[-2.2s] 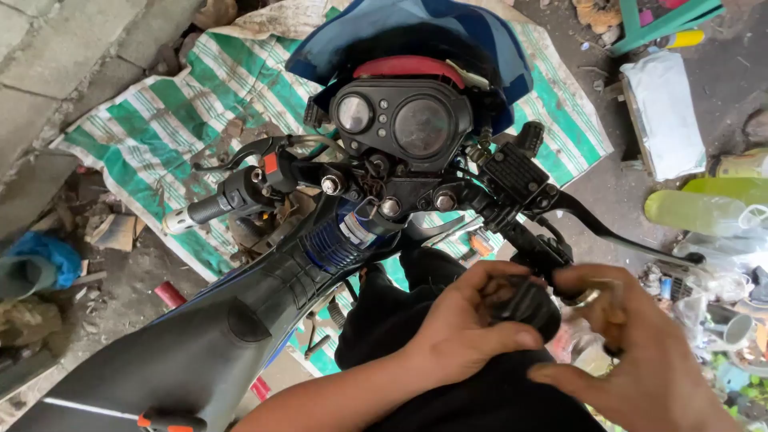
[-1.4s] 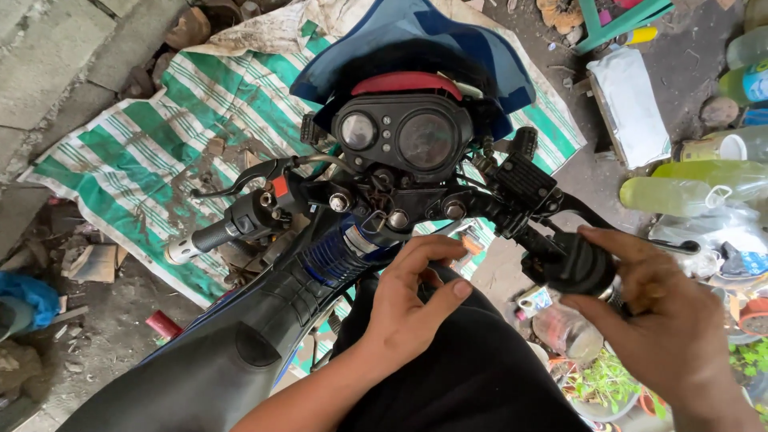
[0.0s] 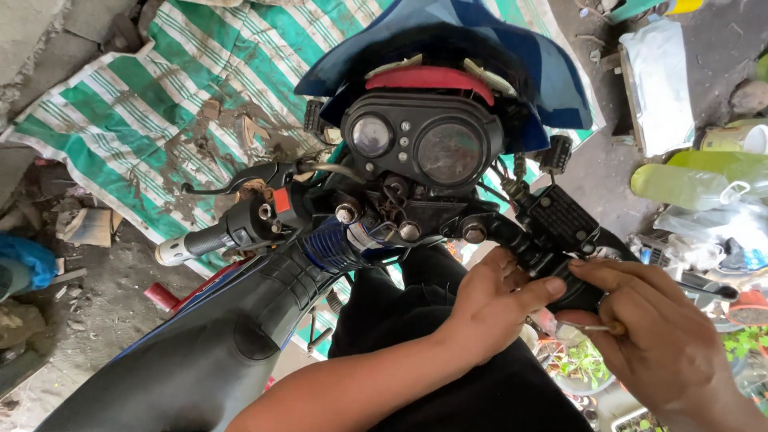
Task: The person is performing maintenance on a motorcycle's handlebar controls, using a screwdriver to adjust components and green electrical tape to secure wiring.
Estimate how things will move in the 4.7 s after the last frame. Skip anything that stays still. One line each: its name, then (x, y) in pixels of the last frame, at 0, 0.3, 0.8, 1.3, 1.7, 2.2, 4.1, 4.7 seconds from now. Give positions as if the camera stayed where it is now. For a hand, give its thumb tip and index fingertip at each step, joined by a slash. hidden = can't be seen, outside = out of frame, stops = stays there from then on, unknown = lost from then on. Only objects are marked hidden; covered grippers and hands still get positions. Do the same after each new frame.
black handlebar switch housing: (574, 290) (574, 294) (575, 293) (574, 291) (570, 293) (568, 292) (587, 328) (578, 309)
small yellow-handled tool with bent metal tip: (606, 328) (615, 331) (618, 333) (624, 320) (603, 350) (597, 357) hidden hidden
left hand: (559, 283)/(511, 281) (556, 285)/(514, 274) (554, 283)/(509, 279) (550, 287)/(508, 277) (544, 292)/(508, 280) (544, 292)/(508, 279) outside (557, 288)/(513, 300)
right hand: (562, 321)/(619, 339) (571, 330)/(616, 331) (570, 324)/(625, 337) (570, 323)/(631, 331) (562, 330)/(607, 337) (555, 326)/(600, 335) (576, 366)/(589, 308) (568, 283)/(585, 288)

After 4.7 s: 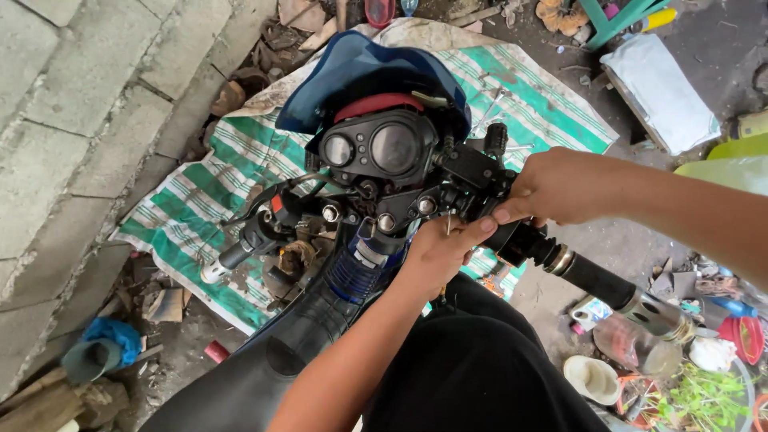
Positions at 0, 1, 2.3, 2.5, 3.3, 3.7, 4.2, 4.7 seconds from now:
black handlebar switch housing: (514, 238) (507, 228) (506, 236) (507, 236) (501, 234) (499, 230) (495, 229) (501, 226)
left hand: (487, 220)/(461, 245) (492, 231)/(476, 238) (478, 232)/(467, 243) (480, 234)/(468, 243) (476, 225)/(472, 234) (477, 224)/(465, 244) (473, 223)/(443, 244) (472, 230)/(452, 244)
right hand: (493, 214)/(520, 222) (516, 271)/(511, 210) (522, 274)/(499, 229) (527, 278)/(502, 228) (525, 277)/(498, 230) (520, 269)/(493, 225) (525, 265)/(494, 228) (535, 276)/(496, 244)

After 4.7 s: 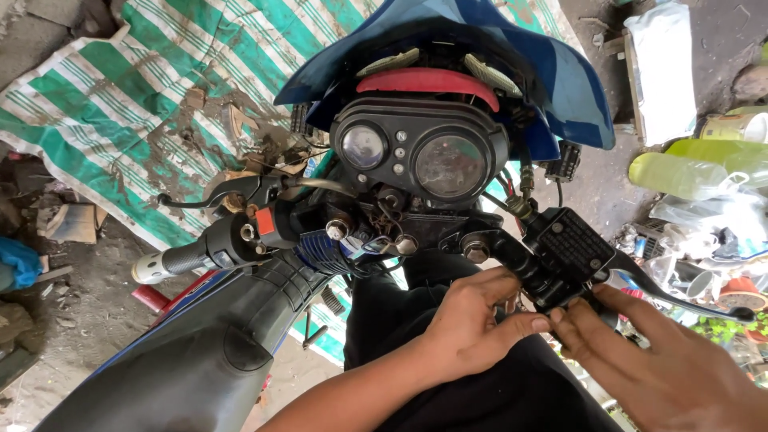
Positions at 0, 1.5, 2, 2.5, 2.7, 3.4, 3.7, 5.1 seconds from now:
black handlebar switch housing: (576, 312) (577, 314) (579, 313) (581, 316) (579, 314) (595, 324) (588, 318) (586, 317)
left hand: (547, 318)/(508, 318) (572, 314)/(519, 318) (563, 313)/(539, 303) (564, 314)/(535, 314) (571, 315)/(532, 315) (577, 339)/(556, 353) (568, 325)/(561, 343) (563, 322)/(555, 335)
right hand: (597, 374)/(559, 325) (602, 308)/(576, 307) (580, 318)/(585, 332) (578, 322)/(586, 334) (586, 313)/(574, 300) (606, 336)/(589, 294) (604, 317)/(596, 283) (597, 321)/(596, 280)

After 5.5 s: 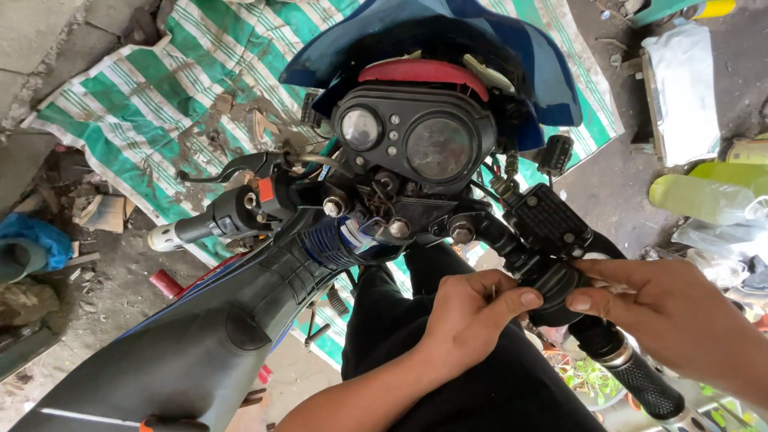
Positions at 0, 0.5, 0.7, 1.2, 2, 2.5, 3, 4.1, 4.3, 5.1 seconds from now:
black handlebar switch housing: (557, 295) (589, 313) (619, 350) (634, 412) (616, 425) (602, 428) (591, 417) (572, 323) (564, 295) (562, 293)
small yellow-handled tool with bent metal tip: hidden hidden (548, 413) outside outside outside outside hidden hidden hidden
left hand: (536, 292)/(522, 315) (563, 322)/(541, 331) (607, 395)/(584, 351) outside/(610, 429) outside outside outside (547, 338)/(544, 317) (537, 300)/(527, 298) (535, 289)/(525, 303)
right hand: (572, 293)/(570, 271) (599, 322)/(590, 279) (626, 362)/(631, 300) (621, 398)/(652, 357) (609, 406)/(638, 378) (603, 430)/(619, 387) (596, 431)/(597, 367) (599, 341)/(602, 296) (590, 302)/(589, 271) (583, 285)/(583, 272)

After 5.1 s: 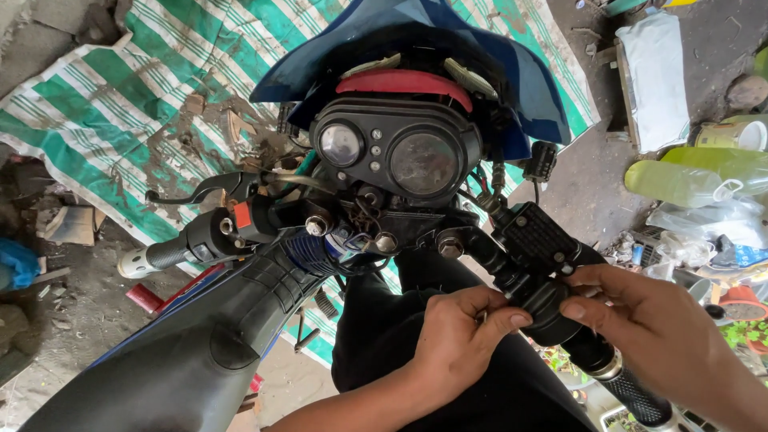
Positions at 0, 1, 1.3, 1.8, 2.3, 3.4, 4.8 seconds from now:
left hand: (524, 312)/(515, 322) (524, 310)/(512, 323) (522, 310)/(511, 323) (523, 309)/(505, 314) (528, 311)/(495, 287) (528, 314)/(493, 312) (526, 316)/(490, 309)
right hand: (571, 302)/(570, 286) (568, 305)/(569, 293) (564, 306)/(568, 296) (561, 304)/(566, 294) (560, 293)/(548, 300) (551, 350)/(560, 287) (554, 349)/(562, 297)

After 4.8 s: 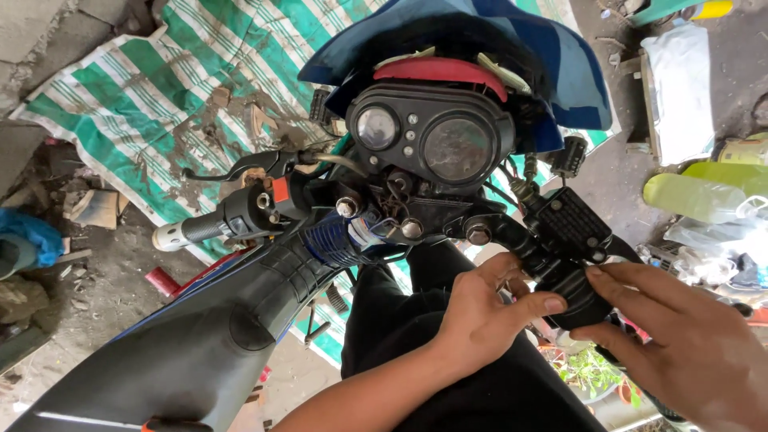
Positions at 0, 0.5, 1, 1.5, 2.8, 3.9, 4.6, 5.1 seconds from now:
black handlebar switch housing: (574, 298) (575, 298) (571, 295) (565, 289) (587, 428) (507, 402) (499, 389) (495, 383)
left hand: (560, 301)/(520, 294) (561, 301)/(519, 296) (556, 297)/(521, 290) (516, 312)/(498, 264) outside (470, 416)/(466, 367) (467, 404)/(469, 362) (468, 390)/(470, 350)
right hand: (584, 338)/(595, 286) (586, 344)/(588, 278) (576, 339)/(590, 274) (551, 335)/(587, 257) (650, 426)/outside (548, 385)/(465, 387) (540, 373)/(476, 407) (537, 372)/(459, 387)

